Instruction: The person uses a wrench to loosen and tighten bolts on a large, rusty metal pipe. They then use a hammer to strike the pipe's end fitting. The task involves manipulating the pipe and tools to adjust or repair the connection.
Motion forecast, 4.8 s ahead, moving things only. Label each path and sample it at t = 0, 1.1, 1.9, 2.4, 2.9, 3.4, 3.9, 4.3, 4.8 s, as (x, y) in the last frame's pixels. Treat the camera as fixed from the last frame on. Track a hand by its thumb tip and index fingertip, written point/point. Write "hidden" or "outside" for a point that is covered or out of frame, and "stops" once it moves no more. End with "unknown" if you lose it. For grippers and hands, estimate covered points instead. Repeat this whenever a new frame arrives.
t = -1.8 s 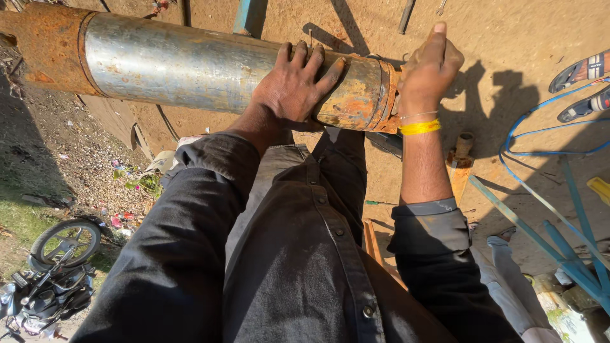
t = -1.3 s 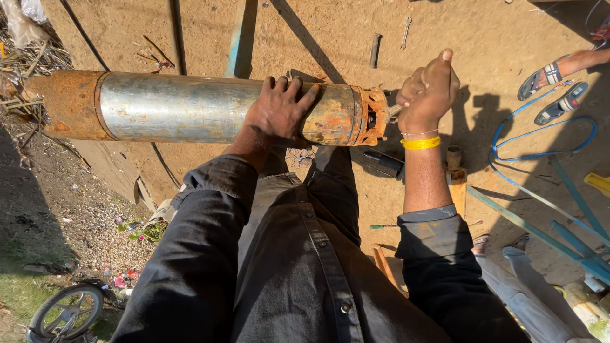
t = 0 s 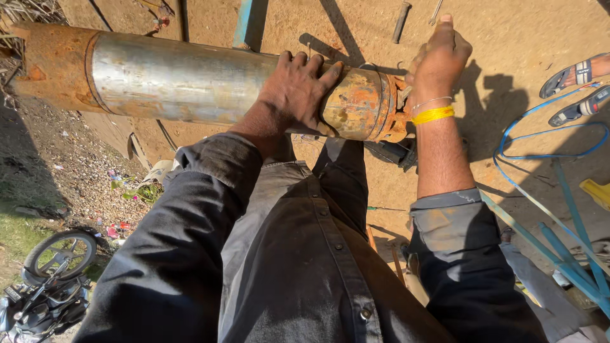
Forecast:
large rusty steel pump pipe: (210, 84) (228, 111) (204, 116) (204, 116) (199, 106) (202, 110) (200, 106) (197, 111) (198, 106)
metal wrench: (416, 86) (406, 191) (388, 169) (414, 121) (379, 153) (401, 123) (383, 157) (391, 109) (380, 155)
left hand: (328, 141)/(334, 66) (357, 142)/(377, 125) (254, 189)/(243, 172) (267, 192)/(253, 171) (290, 137)/(279, 76) (284, 133)/(282, 78) (288, 137)/(283, 79) (285, 135)/(281, 80) (285, 131)/(280, 79)
right hand: (450, 16)/(438, 46) (406, 194)/(391, 197) (383, 165)/(384, 157) (411, 112)/(403, 118) (371, 152)/(374, 145) (405, 105)/(394, 117) (372, 153)/(376, 147) (389, 97)/(381, 110) (370, 152)/(374, 149)

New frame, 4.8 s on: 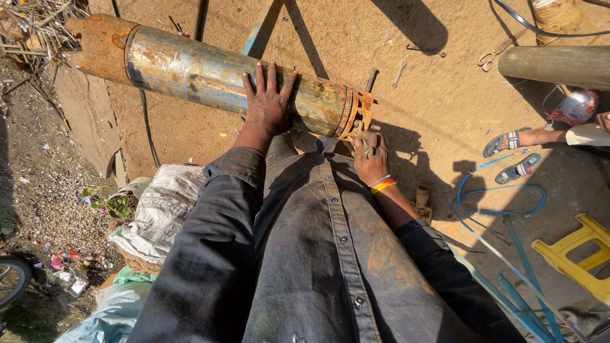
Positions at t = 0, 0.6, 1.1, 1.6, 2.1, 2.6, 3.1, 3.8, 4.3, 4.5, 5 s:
large rusty steel pump pipe: (223, 81) (217, 90) (215, 84) (215, 81) (220, 96) (216, 87) (222, 93) (213, 77) (216, 98) (211, 81) (221, 83)
metal wrench: (366, 144) (374, 126) (364, 139) (372, 136) (375, 124) (370, 136) (370, 144) (357, 146) (373, 113) (376, 121) (403, 111)
left hand: (289, 118)/(294, 73) (290, 118)/(293, 69) (288, 124)/(292, 71) (291, 125)/(296, 80) (294, 123)/(297, 73) (290, 119)/(295, 72) (291, 121)/(295, 71) (290, 120)/(295, 75) (286, 123)/(293, 80) (288, 121)/(294, 81) (287, 133)/(294, 84)
right hand: (359, 140)/(362, 139) (374, 113)/(368, 126) (361, 128)/(362, 125) (368, 146)/(368, 148) (374, 107)/(372, 115) (359, 128)/(362, 127) (367, 129)/(367, 128) (350, 141)/(356, 142) (366, 87)/(371, 105) (381, 108)/(376, 127) (411, 100)/(399, 119)

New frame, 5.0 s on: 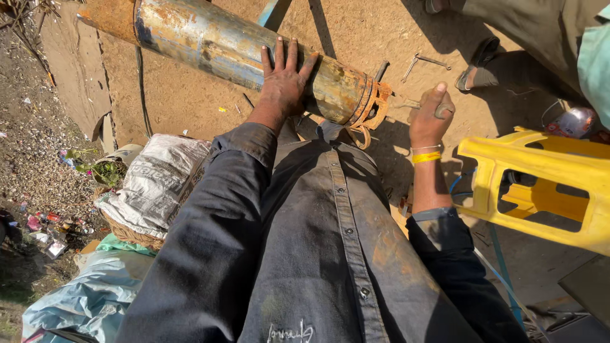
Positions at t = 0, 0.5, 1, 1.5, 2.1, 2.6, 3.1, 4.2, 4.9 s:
large rusty steel pump pipe: (234, 52) (222, 53) (222, 44) (221, 56) (228, 53) (226, 60) (237, 73) (244, 58) (241, 52)
metal wrench: (419, 106) (380, 123) (386, 108) (391, 116) (393, 92) (383, 128) (383, 102) (387, 141) (396, 90)
left hand: (296, 115)/(310, 64) (302, 102)/(308, 54) (299, 112)/(309, 62) (301, 100)/(309, 60) (300, 102)/(313, 61) (298, 85)/(308, 46) (301, 114)/(309, 70) (307, 99)/(314, 51) (304, 104)/(316, 54)
right hand: (430, 95)/(414, 114) (379, 106)/(377, 117) (396, 96)/(387, 118) (404, 96)/(398, 118) (384, 83)/(383, 105) (385, 97)/(384, 110) (381, 83)/(380, 110) (385, 129)/(381, 134) (405, 70)/(393, 96)

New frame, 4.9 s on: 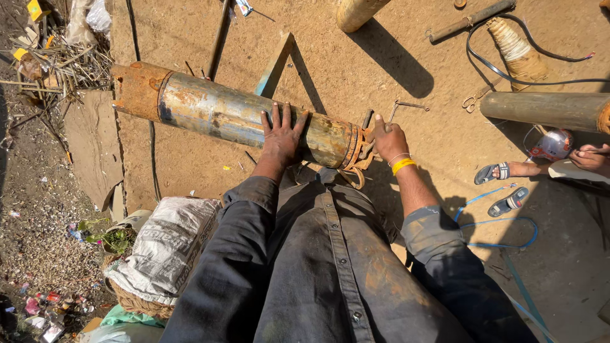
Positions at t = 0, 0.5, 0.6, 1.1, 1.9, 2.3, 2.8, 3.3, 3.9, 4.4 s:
large rusty steel pump pipe: (243, 118) (245, 122) (243, 126) (245, 137) (239, 124) (240, 126) (245, 119) (251, 118) (249, 123) (247, 124)
metal wrench: (379, 136) (371, 180) (375, 169) (375, 185) (371, 181) (373, 169) (385, 167) (379, 131) (379, 140) (379, 171)
left hand: (300, 155)/(307, 114) (299, 150)/(308, 116) (299, 152)/(308, 117) (300, 156)/(308, 120) (300, 154)/(306, 119) (300, 153)/(307, 118) (297, 140)/(306, 106) (304, 155)/(307, 114) (304, 157)/(304, 118) (299, 154)/(305, 117)
right hand: (384, 119)/(377, 142) (364, 164)/(365, 168) (371, 145)/(369, 157) (367, 166)/(371, 173) (370, 169)/(366, 175) (373, 139)/(367, 156) (382, 150)/(379, 155) (370, 126)/(373, 136) (372, 135)/(368, 146) (377, 166)/(373, 169)

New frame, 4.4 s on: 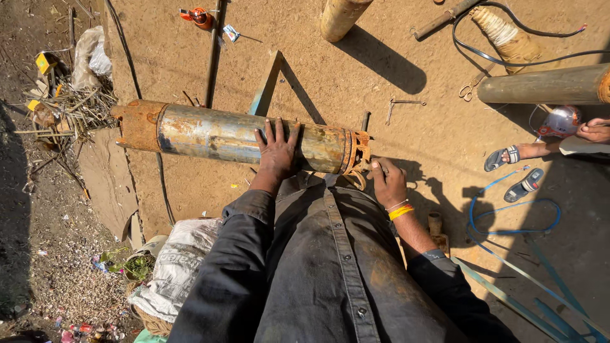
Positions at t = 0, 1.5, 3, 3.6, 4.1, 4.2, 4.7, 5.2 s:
large rusty steel pump pipe: (242, 138) (240, 129) (240, 145) (241, 131) (239, 129) (240, 133) (242, 135) (234, 151)
metal wrench: (377, 166) (375, 127) (383, 157) (377, 141) (379, 139) (380, 140) (369, 168) (369, 138)
left hand: (297, 160)/(298, 123) (297, 161)/(297, 120) (298, 157)/(300, 121) (298, 159)/(300, 121) (298, 157)/(299, 117) (299, 157)/(299, 117) (300, 164)/(297, 127) (296, 172)/(297, 136)
right hand: (374, 162)/(372, 165) (364, 110)/(370, 132) (398, 128)/(388, 142) (374, 123)/(374, 141) (392, 112)/(383, 134) (395, 112)/(387, 132) (370, 161)/(369, 164) (365, 125)/(367, 138)

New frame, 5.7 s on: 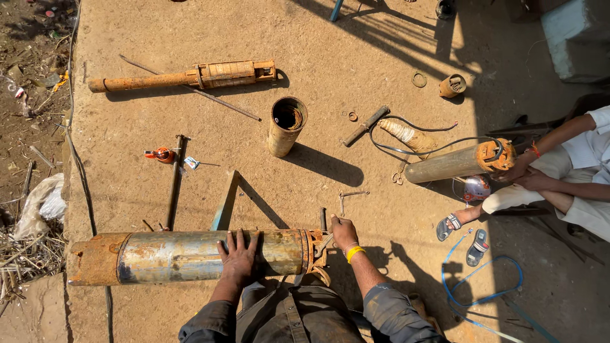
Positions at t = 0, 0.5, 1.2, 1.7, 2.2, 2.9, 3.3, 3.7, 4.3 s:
large rusty steel pump pipe: (198, 256) (200, 247) (204, 243) (205, 251) (207, 238) (206, 234) (198, 226) (192, 226) (199, 219)
metal wrench: (328, 240) (333, 244) (329, 247) (334, 245) (329, 234) (324, 222) (311, 226) (314, 200) (321, 195)
left hand: (260, 263)/(256, 228) (264, 259)/(259, 221) (268, 255)/(261, 218) (266, 255)/(261, 220) (268, 245)/(262, 212) (273, 241)/(265, 206) (301, 231)/(288, 200) (295, 211)/(283, 209) (296, 205)/(286, 203)
right hand: (333, 212)/(332, 228) (337, 222)/(338, 233) (331, 231)/(331, 242) (339, 231)/(338, 242) (338, 224)/(337, 236) (320, 212)/(323, 222) (317, 209)/(313, 227) (307, 175)/(309, 193) (341, 161)/(340, 179)

